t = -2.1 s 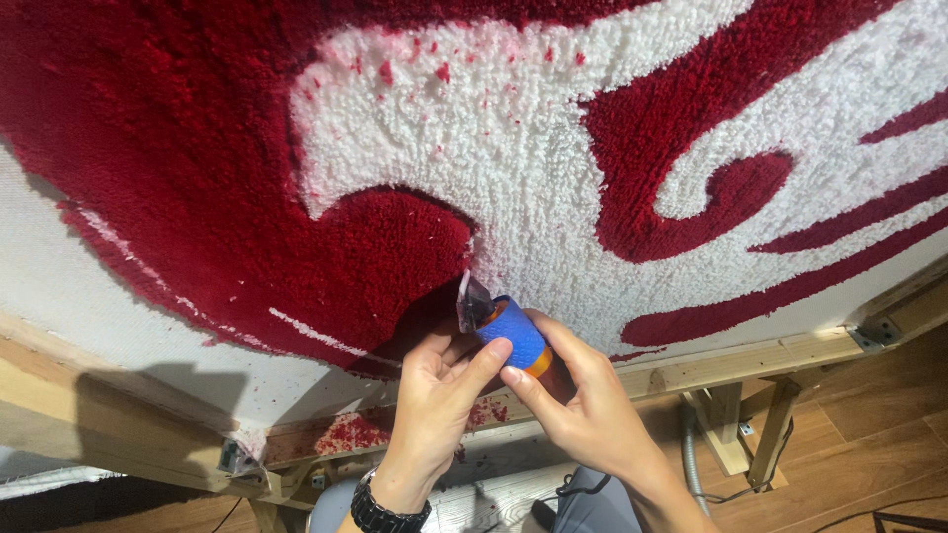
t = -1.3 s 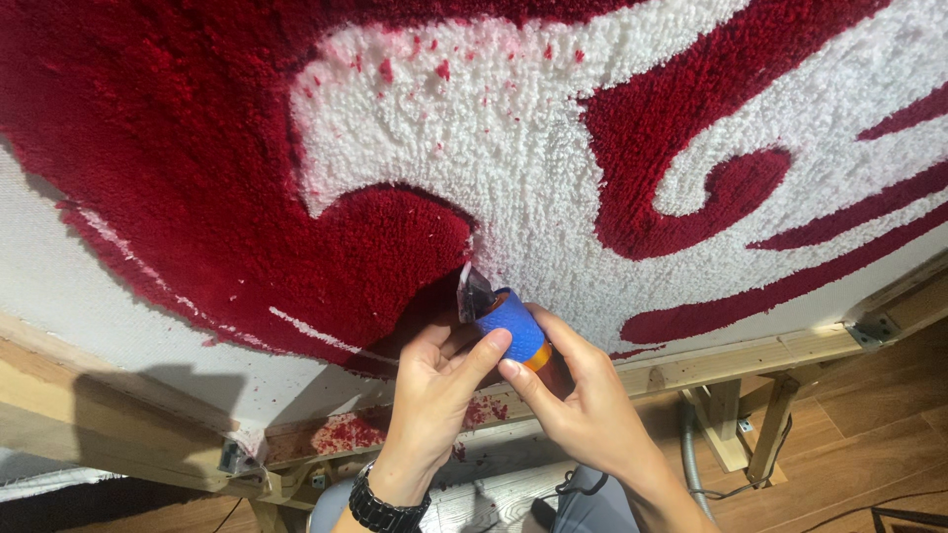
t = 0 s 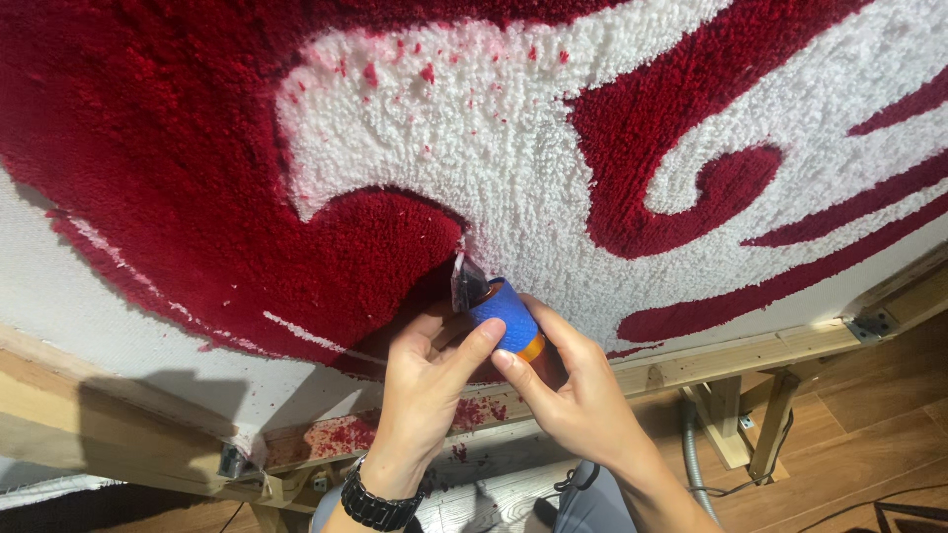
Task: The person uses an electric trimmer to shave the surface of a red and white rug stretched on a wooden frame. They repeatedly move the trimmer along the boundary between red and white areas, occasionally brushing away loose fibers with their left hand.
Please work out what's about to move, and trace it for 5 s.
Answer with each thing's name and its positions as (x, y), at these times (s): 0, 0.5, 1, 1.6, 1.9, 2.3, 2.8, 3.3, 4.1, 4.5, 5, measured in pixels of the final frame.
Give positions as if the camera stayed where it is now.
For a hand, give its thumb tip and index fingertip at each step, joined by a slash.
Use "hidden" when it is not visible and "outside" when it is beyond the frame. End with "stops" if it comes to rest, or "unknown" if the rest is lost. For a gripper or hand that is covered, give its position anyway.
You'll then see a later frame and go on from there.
electric trimmer with blue grip: (507, 320) (509, 326) (507, 319) (505, 317) (511, 323) (509, 318) (507, 313) (507, 309) (508, 304) stops
left hand: (495, 326)/(490, 301) (499, 337)/(497, 307) (495, 328)/(493, 302) (495, 326)/(491, 298) (498, 334)/(496, 304) (497, 328)/(494, 302) (493, 324)/(487, 301) (494, 319)/(488, 294) (493, 315)/(489, 289) (494, 311)/(488, 287) (494, 307)/(490, 279)
right hand: (499, 353)/(500, 302) (501, 360)/(503, 326) (498, 354)/(502, 305) (493, 351)/(498, 292) (500, 358)/(501, 317) (500, 352)/(501, 309) (498, 349)/(504, 299) (496, 345)/(501, 300) (495, 340)/(500, 288) (498, 336)/(503, 288) (498, 335)/(506, 279)

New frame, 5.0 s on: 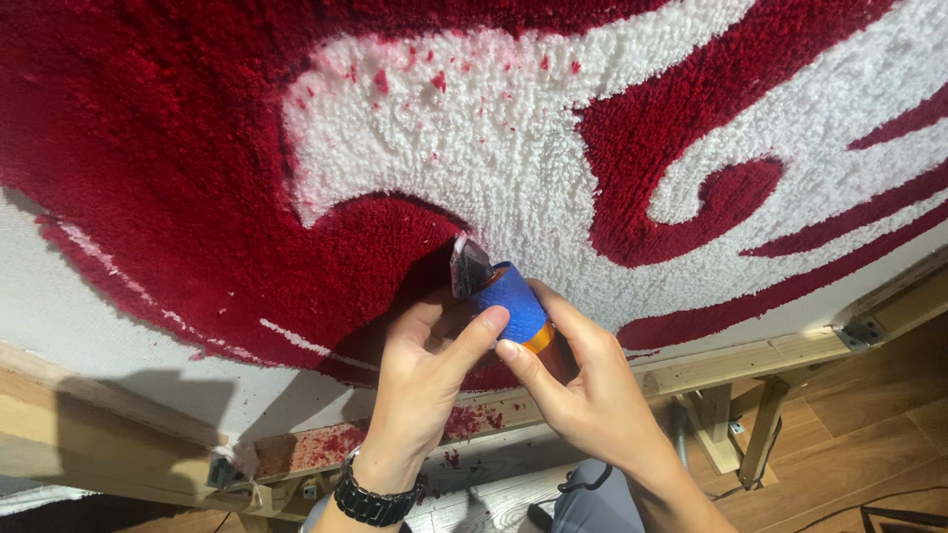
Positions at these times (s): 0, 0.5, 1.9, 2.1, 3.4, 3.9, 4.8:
electric trimmer with blue grip: (512, 306) (512, 305) (616, 339) (629, 338) (672, 337) (633, 350) (617, 339)
left hand: (498, 317)/(492, 288) (496, 315)/(491, 287) (464, 249)/(471, 234) (476, 267)/(471, 258) (480, 246)/(469, 243) (448, 233)/(462, 226) (491, 302)/(456, 245)
right hand: (502, 346)/(509, 288) (501, 342)/(508, 285) (617, 369)/(600, 321) (630, 368)/(610, 316) (676, 367)/(645, 339) (637, 381)/(613, 348) (652, 355)/(586, 374)

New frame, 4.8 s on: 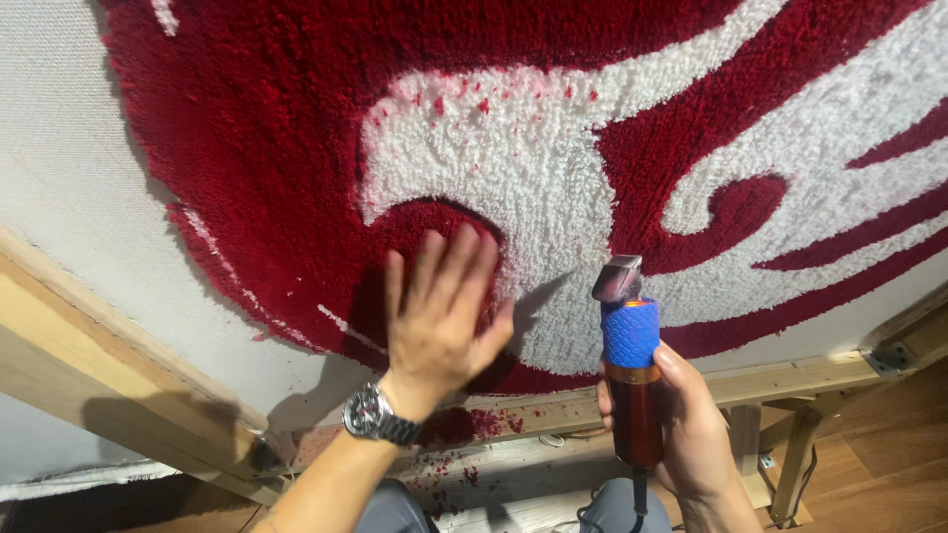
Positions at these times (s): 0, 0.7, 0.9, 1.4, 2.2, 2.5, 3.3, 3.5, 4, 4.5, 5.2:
electric trimmer with blue grip: (630, 336) (605, 366) (583, 361) (511, 364) (500, 355) (500, 354) (504, 349) stops
left hand: (516, 298)/(488, 244) (526, 395)/(510, 398) (507, 370)/(506, 366) (489, 347)/(503, 347) (485, 348)/(483, 331) (488, 347)/(490, 344) (490, 344)/(491, 339) (492, 342)/(488, 346) (490, 337)/(491, 334) (488, 331)/(483, 350) (488, 337)/(487, 356)
right hand: (662, 351)/(601, 369) (627, 371)/(574, 367) (588, 366)/(562, 368) (504, 371)/(497, 368) (501, 358)/(485, 357) (501, 357)/(488, 360) (507, 352)/(491, 351) stops

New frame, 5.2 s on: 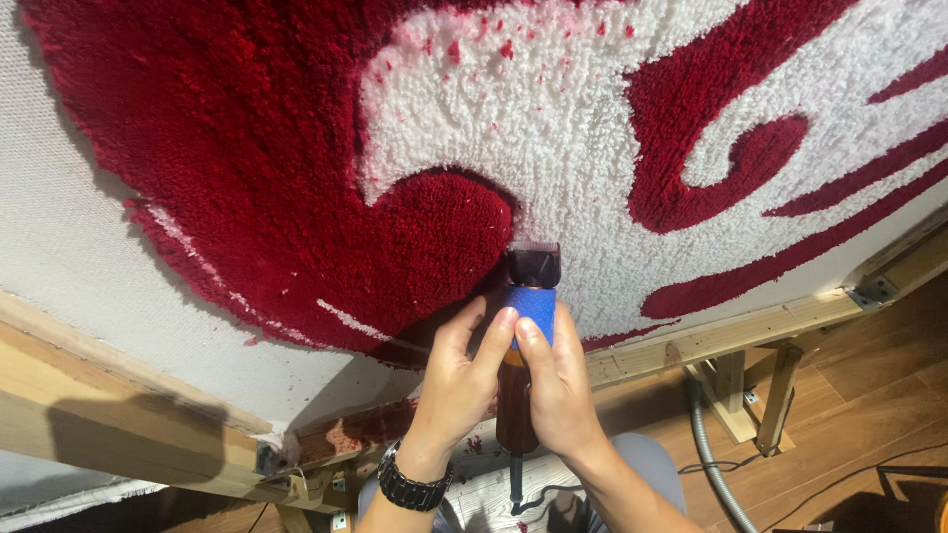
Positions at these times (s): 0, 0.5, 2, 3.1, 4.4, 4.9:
electric trimmer with blue grip: (527, 320) (528, 316) (532, 311) (565, 317) (529, 323) (526, 317)
left hand: (511, 313)/(509, 333) (511, 307)/(517, 322) (512, 305)/(512, 328) (518, 261)/(514, 224) (503, 305)/(512, 328) (500, 299)/(499, 329)
right hand: (528, 324)/(516, 322) (527, 319)/(515, 317) (529, 316)/(519, 310) (557, 322)/(552, 317) (517, 326)/(516, 323) (510, 321)/(516, 320)

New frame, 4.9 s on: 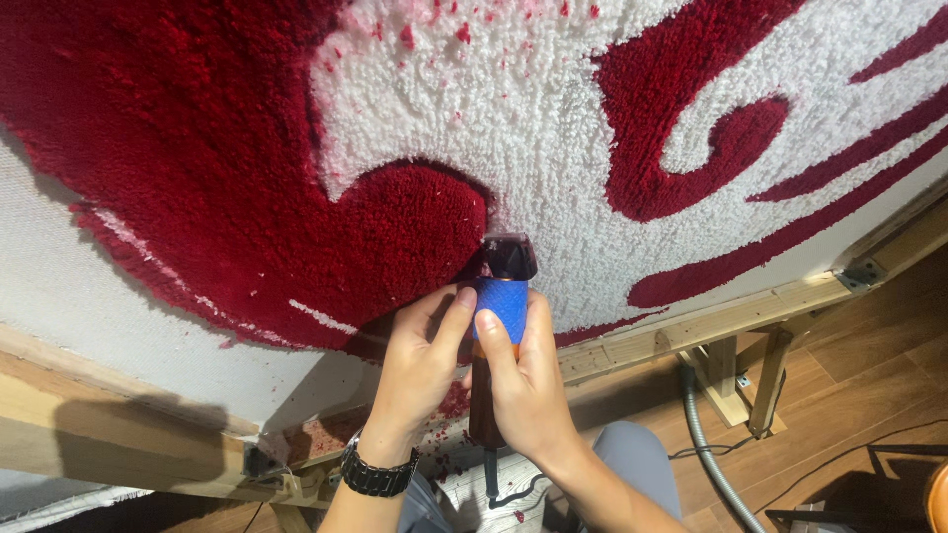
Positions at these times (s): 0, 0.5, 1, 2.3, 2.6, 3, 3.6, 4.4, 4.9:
electric trimmer with blue grip: (501, 314) (501, 308) (501, 304) (504, 295) (505, 292) (508, 296) (507, 291) stops
left hand: (474, 295)/(474, 326) (473, 288)/(476, 317) (474, 286)/(476, 317) (474, 276)/(478, 306) (472, 273)/(485, 295) (475, 281)/(491, 282) (475, 277)/(489, 275) stops
right hand: (485, 318)/(492, 316) (485, 313)/(491, 310) (485, 309)/(491, 302) (487, 301)/(496, 289) (489, 299)/(493, 283) (493, 303)/(496, 297) (493, 298)/(496, 294) stops

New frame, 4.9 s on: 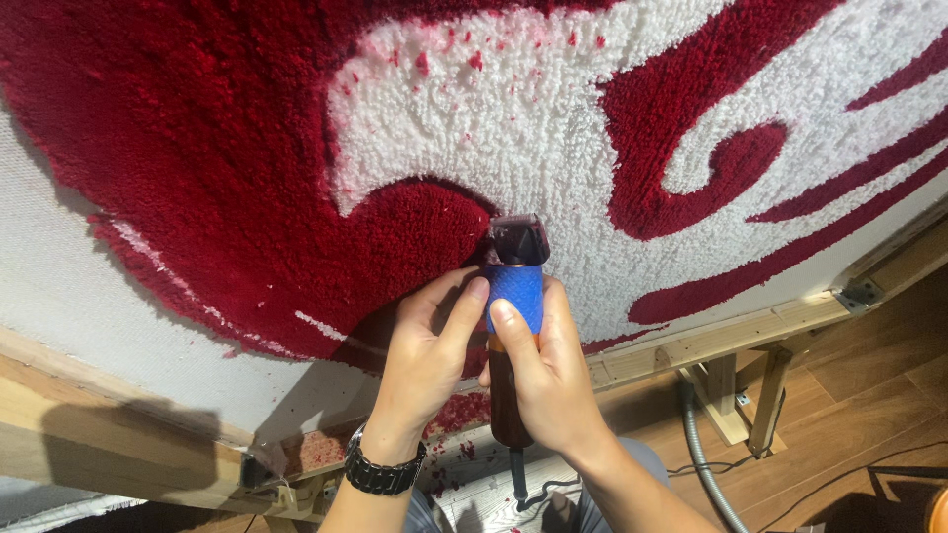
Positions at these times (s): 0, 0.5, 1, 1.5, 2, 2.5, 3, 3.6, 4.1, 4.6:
electric trimmer with blue grip: (514, 302) (514, 299) (517, 297) (537, 305) (560, 308) (568, 310) (563, 314) (556, 314) (525, 312) (513, 311)
left hand: (484, 287)/(497, 284) (483, 283)/(496, 281) (483, 281)/(500, 280) (481, 279)/(482, 259) (497, 223)/(492, 216) (487, 236)/(488, 225) (497, 217)/(488, 203) (495, 242)/(496, 217) (469, 249)/(468, 238) (476, 271)/(473, 257)
right hand: (500, 309)/(505, 309) (500, 306)/(503, 305) (501, 304)/(507, 292) (519, 310)/(531, 286) (543, 314)/(551, 292) (549, 315)/(559, 296) (546, 320)/(552, 299) (539, 320)/(545, 304) (510, 320)/(513, 308) (498, 316)/(502, 304)

